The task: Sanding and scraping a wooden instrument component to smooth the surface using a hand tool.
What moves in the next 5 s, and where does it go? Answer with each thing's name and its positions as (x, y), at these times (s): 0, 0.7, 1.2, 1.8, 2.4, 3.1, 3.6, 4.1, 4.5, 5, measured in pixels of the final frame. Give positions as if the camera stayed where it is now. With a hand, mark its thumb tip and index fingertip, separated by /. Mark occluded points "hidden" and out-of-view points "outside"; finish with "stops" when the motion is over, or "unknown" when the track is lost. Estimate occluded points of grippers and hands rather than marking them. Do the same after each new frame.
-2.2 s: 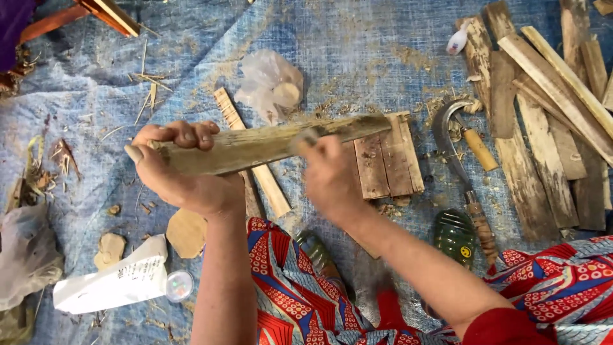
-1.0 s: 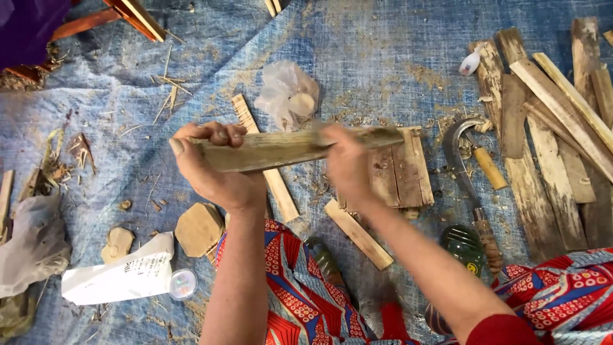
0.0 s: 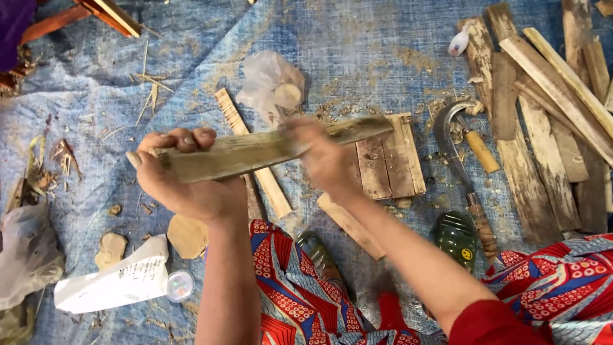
long weathered wooden slat: (268, 149) (280, 145) (259, 147) (261, 151) (267, 154) (260, 145) (251, 152) (257, 143) (255, 147) (266, 144)
small gray sandpaper piece: (290, 136) (248, 158) (345, 127) (383, 123) (353, 124) (312, 139) (371, 124) (309, 135) (370, 135) (393, 145)
left hand: (134, 156)/(161, 143) (162, 152)/(175, 130) (157, 150)/(167, 124) (165, 158)/(170, 128) (164, 166)/(168, 127) (149, 149)/(152, 126) (136, 147)/(158, 126) (133, 148)/(156, 126) (151, 141)/(164, 117) (140, 142)/(156, 113)
right hand: (302, 140)/(285, 129) (260, 165)/(245, 156) (351, 131)/(340, 116) (389, 125)/(383, 113) (355, 119)/(347, 115) (313, 152)/(307, 142) (373, 137)/(366, 123) (311, 143)/(293, 136) (331, 142)/(314, 129) (389, 153)/(402, 131)

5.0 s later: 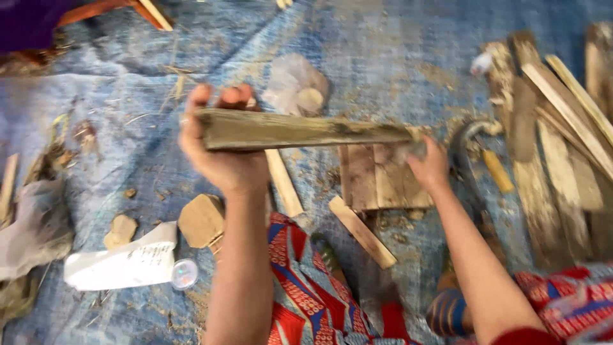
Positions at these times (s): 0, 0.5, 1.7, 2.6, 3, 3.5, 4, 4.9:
long weathered wooden slat: (299, 131) (299, 129) (296, 125) (328, 124) (326, 146) (336, 148) (362, 153) (375, 166)
small gray sandpaper piece: (410, 150) (432, 148) (326, 228) stops
curved sickle with wooden handle: (474, 196) (474, 196) (474, 196) (474, 196) (486, 206) (477, 188) (452, 160) (457, 161)
left hand: (181, 117)/(199, 90) (178, 114)/(214, 103) (168, 107)/(220, 114) (347, 124)/(346, 112) (356, 127)/(348, 124) (369, 140)/(361, 139) (387, 155)/(373, 143) (400, 174)/(381, 164)
right hand: (407, 157)/(422, 137) (439, 157)/(446, 141) (339, 156)/(358, 116) (481, 137)/(489, 149) (475, 190)/(493, 180) (462, 181)/(462, 180) (435, 173)/(448, 118) (439, 177)/(449, 131)

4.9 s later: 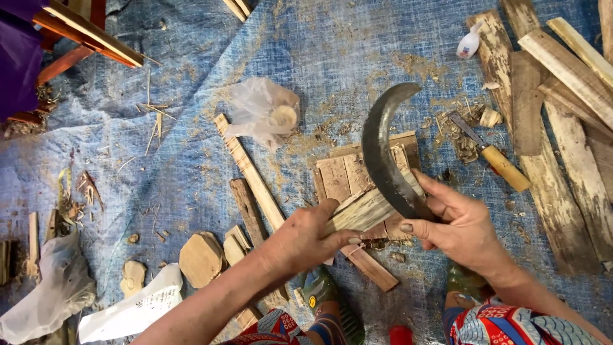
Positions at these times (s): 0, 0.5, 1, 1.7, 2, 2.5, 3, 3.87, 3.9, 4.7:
long weathered wooden slat: (330, 225) (247, 233) (232, 220) (253, 276) (272, 267) (271, 270) (268, 272) (267, 272) (266, 273) (260, 279)
curved sickle with wooden handle: (421, 213) hidden hidden outside outside outside outside outside outside outside
left hand: (356, 237)/(341, 217) (279, 222)/(272, 195) (248, 222)/(231, 212) (277, 265)/(240, 254) (301, 262)/(258, 251) (300, 262)/(254, 251) (298, 268)/(248, 253) (296, 265)/(246, 251) (296, 265)/(246, 252) (292, 264)/(240, 256)

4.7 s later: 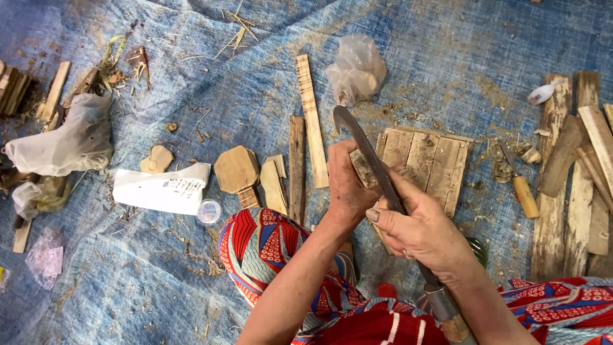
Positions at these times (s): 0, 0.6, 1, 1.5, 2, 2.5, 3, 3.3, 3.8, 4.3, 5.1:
curved sickle with wooden handle: (411, 238) (410, 233) (408, 235) (407, 240) (403, 236) (403, 234) (403, 243) (400, 242) (402, 241) (395, 236) (401, 238)
left hand: (395, 170)/(364, 143) (396, 167)/(363, 142) (384, 170)/(362, 153) (380, 171)/(361, 154) (375, 168)/(358, 153) (375, 169)/(358, 154) (373, 163)/(356, 154) (378, 169)/(358, 156) (373, 164)/(356, 153) (369, 162)/(361, 164) (376, 163)/(360, 158)
right hand: (374, 216)/(368, 166) (373, 215)/(367, 167) (373, 219)/(368, 169) (369, 222)/(368, 166) (369, 226)/(366, 168) (367, 224)/(367, 169) (365, 226)/(361, 172) (365, 223)/(360, 184) (360, 223)/(361, 210) (359, 221)/(353, 190) (368, 225)/(360, 189)

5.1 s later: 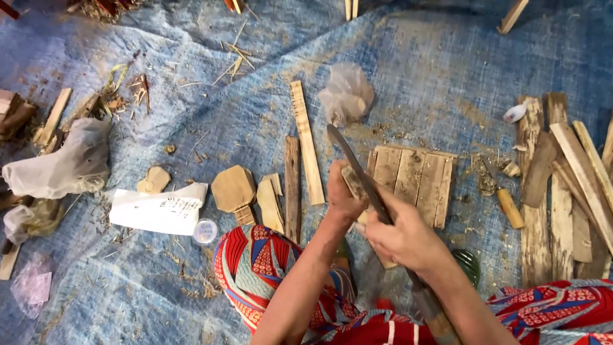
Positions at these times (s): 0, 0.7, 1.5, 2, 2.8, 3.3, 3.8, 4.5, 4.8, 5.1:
long weathered wooden slat: (353, 184) (350, 174) (356, 174) (357, 177) (355, 180) (358, 181) (350, 177) (339, 180) (340, 184) (333, 169)
curved sickle with wooden handle: (395, 240) (394, 230) (400, 227) (403, 227) (400, 228) (404, 231) (394, 226) (387, 230) (395, 226) (405, 226)
left hand: (368, 175)/(354, 170) (363, 167)/(353, 164) (366, 165)/(359, 160) (358, 168)/(355, 163) (358, 173)/(352, 163) (355, 164)/(355, 163) (358, 170)/(349, 161) (348, 197)/(320, 168) (346, 199)/(321, 170) (323, 189)/(303, 162)
right hand: (363, 229)/(355, 195) (361, 217)/(350, 192) (369, 212)/(363, 199) (367, 217)/(367, 206) (366, 210)/(372, 206) (373, 218)/(367, 209) (365, 214)/(355, 189) (360, 222)/(359, 215) (363, 207)/(367, 201) (376, 207)/(362, 188)

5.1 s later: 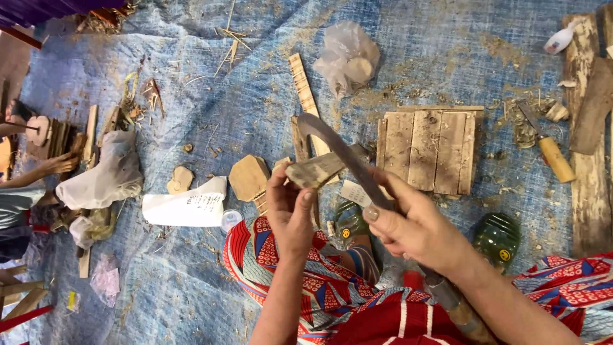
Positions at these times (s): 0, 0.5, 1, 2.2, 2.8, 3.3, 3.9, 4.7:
long weathered wooden slat: (324, 168) (334, 168) (336, 172) (338, 171) (342, 168) (332, 176) (339, 172) (344, 167)
curved sickle with wooden handle: (402, 230) (377, 245) (378, 247) (383, 241) (385, 235) (386, 236) (396, 235) (394, 227)
left hand: (315, 191)/(291, 165) (325, 200)/(299, 172) (330, 204)/(303, 175) (341, 202)/(312, 173) (351, 175)/(331, 145) (336, 177)/(321, 147) (337, 180)/(320, 149) (347, 171)/(331, 137)
right hand: (366, 213)/(353, 189) (348, 228)/(338, 227) (351, 230)/(339, 229) (356, 230)/(345, 225) (359, 221)/(348, 223) (357, 218)/(346, 221) (362, 222)/(352, 222) (363, 207)/(354, 206)

